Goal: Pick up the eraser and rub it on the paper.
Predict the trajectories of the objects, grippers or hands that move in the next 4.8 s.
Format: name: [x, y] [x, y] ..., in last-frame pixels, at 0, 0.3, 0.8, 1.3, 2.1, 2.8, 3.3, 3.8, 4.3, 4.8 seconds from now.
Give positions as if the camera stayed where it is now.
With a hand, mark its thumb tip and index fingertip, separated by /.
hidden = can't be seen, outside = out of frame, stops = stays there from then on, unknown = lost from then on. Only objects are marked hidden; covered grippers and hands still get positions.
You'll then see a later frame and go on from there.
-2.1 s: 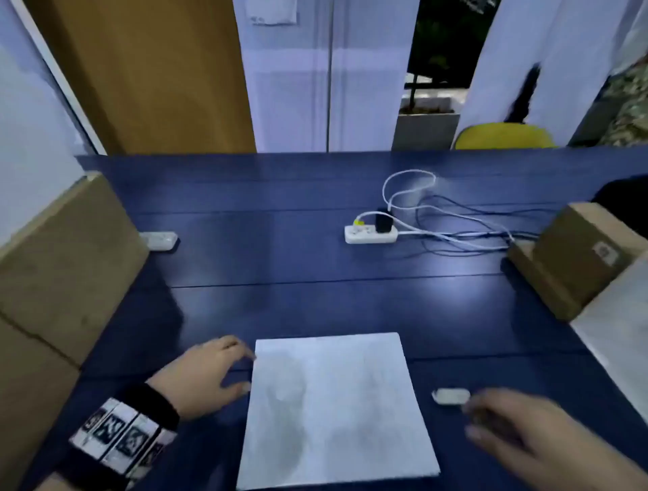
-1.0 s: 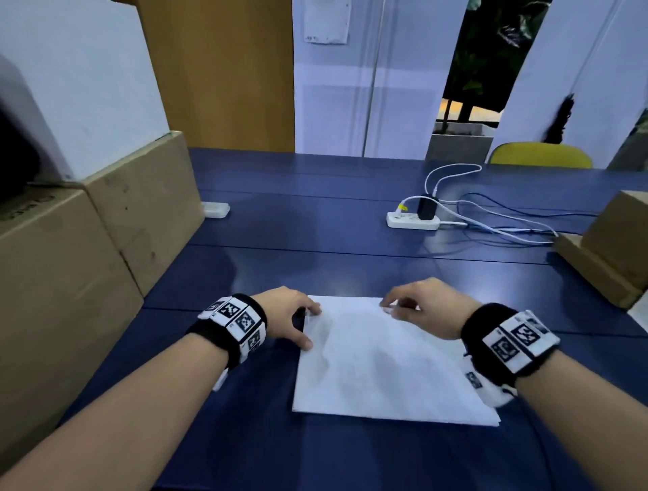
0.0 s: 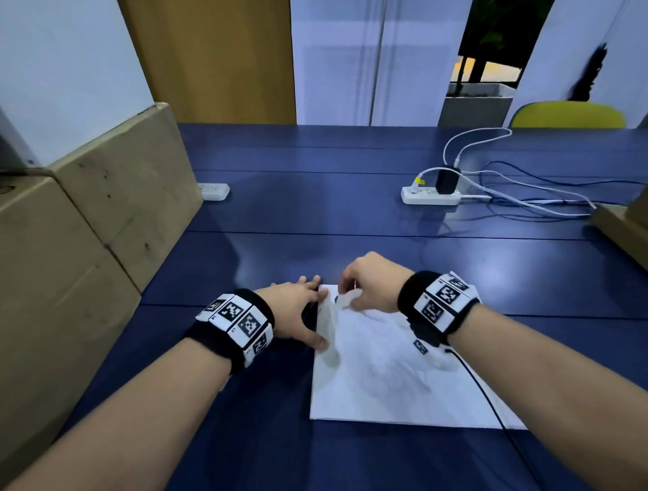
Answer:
small white eraser: [347, 299] [347, 288] [346, 290] [348, 313] [349, 313] [351, 291] [353, 315] [359, 331] [355, 303] [359, 290]
left hand: [325, 346]/[326, 286] [326, 347]/[327, 287] [325, 347]/[325, 287] [324, 348]/[324, 288] [327, 344]/[323, 295] [330, 343]/[324, 292] [329, 348]/[321, 305] [327, 347]/[324, 293] stops
right hand: [352, 305]/[342, 295] [350, 295]/[343, 286] [349, 298]/[342, 287] [356, 321]/[344, 311] [356, 322]/[343, 313] [356, 298]/[347, 290] [362, 323]/[350, 315] [367, 339]/[357, 330] [363, 310]/[354, 304] [363, 297]/[357, 291]

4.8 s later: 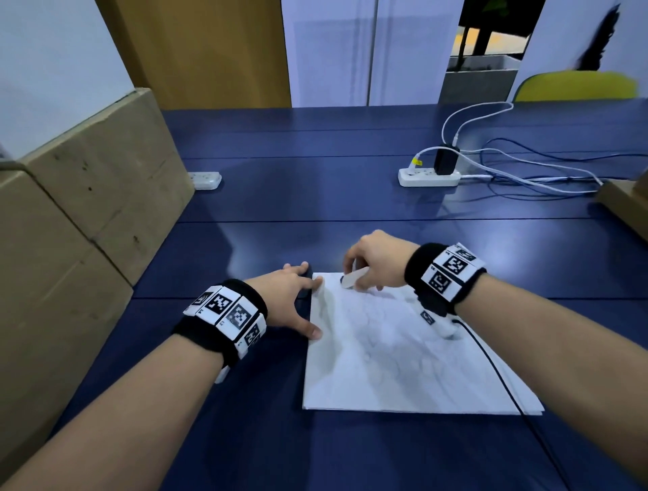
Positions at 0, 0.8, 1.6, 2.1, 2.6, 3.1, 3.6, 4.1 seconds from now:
small white eraser: [353, 277] [358, 277] [358, 283] [361, 275] [362, 287] [366, 314] [370, 321] [358, 286]
left hand: [319, 335]/[319, 276] [319, 336]/[318, 276] [320, 336]/[317, 278] [318, 337]/[316, 280] [325, 339]/[317, 294] [325, 337]/[328, 289] [323, 337]/[328, 291] [322, 336]/[334, 281]
right hand: [357, 285]/[351, 278] [366, 281]/[355, 280] [366, 291]/[358, 288] [366, 281]/[359, 277] [371, 293]/[361, 289] [376, 320]/[364, 314] [379, 328]/[367, 322] [370, 291]/[359, 291]

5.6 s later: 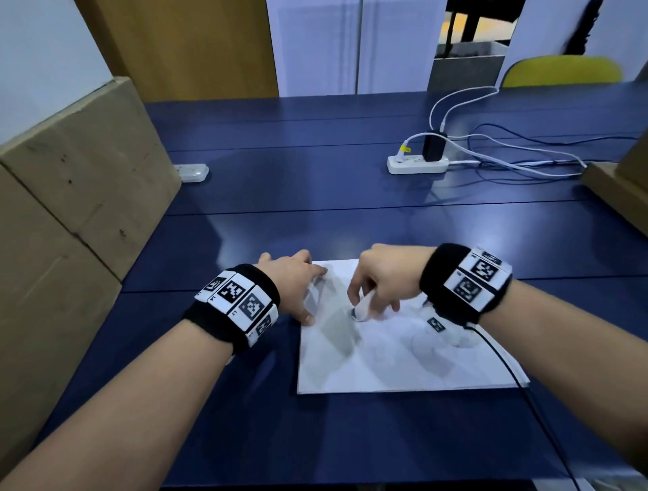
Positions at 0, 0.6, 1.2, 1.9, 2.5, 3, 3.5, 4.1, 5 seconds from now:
small white eraser: [362, 306] [354, 270] [360, 282] [360, 260] [366, 297] [369, 292] [361, 263] [370, 295] [374, 301]
left hand: [313, 322]/[323, 271] [313, 324]/[323, 272] [313, 323]/[323, 270] [314, 325]/[322, 272] [316, 322]/[325, 271] [317, 323]/[322, 273] [334, 321]/[319, 283] stops
right hand: [377, 309]/[363, 304] [365, 277]/[356, 275] [372, 292]/[360, 285] [367, 268]/[359, 265] [377, 305]/[364, 296] [377, 302]/[366, 293] [370, 275]/[363, 269] [381, 303]/[366, 292] [384, 311]/[370, 302]

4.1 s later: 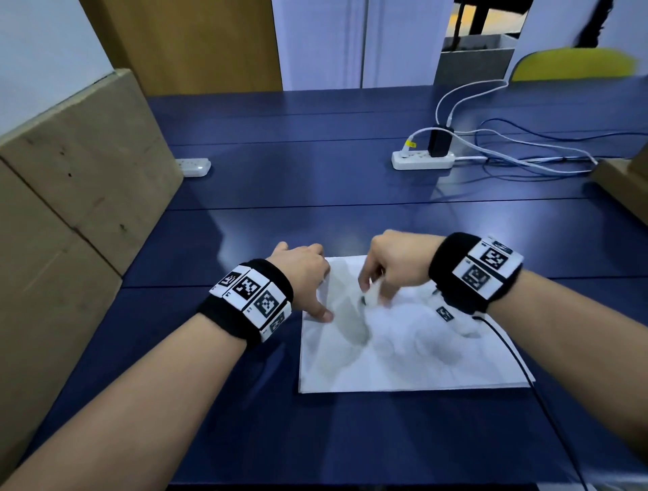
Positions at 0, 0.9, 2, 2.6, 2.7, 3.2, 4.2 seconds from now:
small white eraser: [373, 294] [376, 300] [369, 272] [370, 288] [369, 257] [371, 264] [376, 304]
left hand: [332, 320]/[319, 283] [332, 320]/[322, 280] [330, 321]/[336, 272] [350, 321]/[330, 280] stops
right hand: [383, 302]/[368, 290] [386, 310]/[372, 300] [382, 278]/[378, 270] [380, 278]/[374, 283] [374, 255]/[372, 258] [380, 256]/[373, 263] [381, 297]/[380, 294]

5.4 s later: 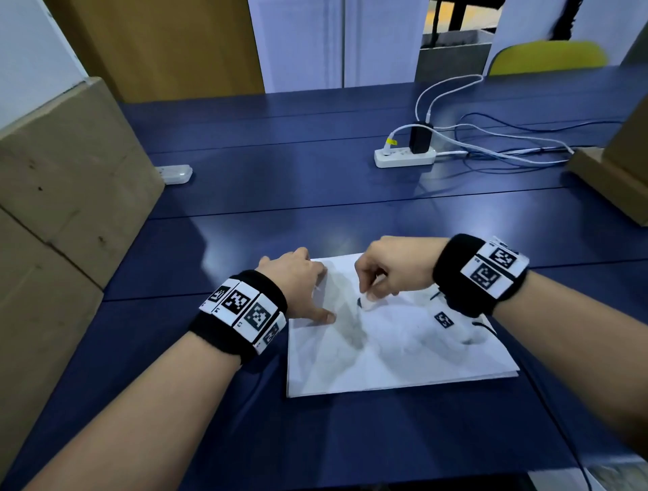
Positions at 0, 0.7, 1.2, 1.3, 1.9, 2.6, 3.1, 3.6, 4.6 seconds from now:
small white eraser: [368, 300] [368, 270] [370, 297] [370, 296] [369, 257] [362, 273] [369, 256] [374, 288] [320, 311]
left hand: [337, 320]/[318, 285] [337, 320]/[321, 281] [337, 319]/[319, 283] [337, 319]/[319, 283] [336, 318]/[322, 274] [333, 323]/[320, 277] [308, 342]/[310, 270] [306, 354]/[304, 282] [300, 382]/[301, 289]
right hand: [370, 298]/[368, 293] [369, 268]/[371, 267] [372, 292]/[372, 290] [370, 292]/[371, 288] [364, 260]/[372, 254] [364, 272]/[365, 268] [364, 259]/[373, 254] [366, 291]/[377, 286] [322, 306]/[319, 304]

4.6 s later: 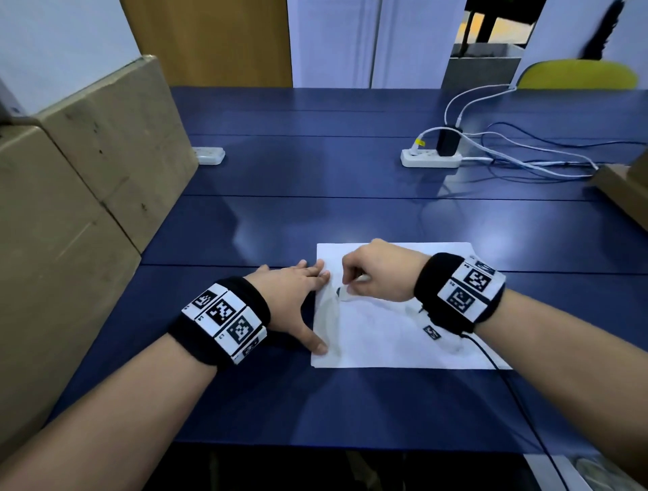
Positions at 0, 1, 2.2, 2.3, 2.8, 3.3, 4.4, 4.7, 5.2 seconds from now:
small white eraser: [346, 292] [343, 343] [352, 335] [352, 342] [353, 292] [363, 285] [365, 321] [365, 340] [367, 339]
left hand: [325, 353]/[328, 271] [326, 356]/[328, 270] [319, 369]/[326, 272] stops
right hand: [349, 287]/[346, 286] [349, 333]/[347, 333] [356, 327]/[355, 325] [353, 336]/[352, 332] [353, 291]/[356, 289] [361, 286]/[366, 283] [362, 319]/[365, 313] [364, 339]/[369, 331] [363, 338]/[366, 329]

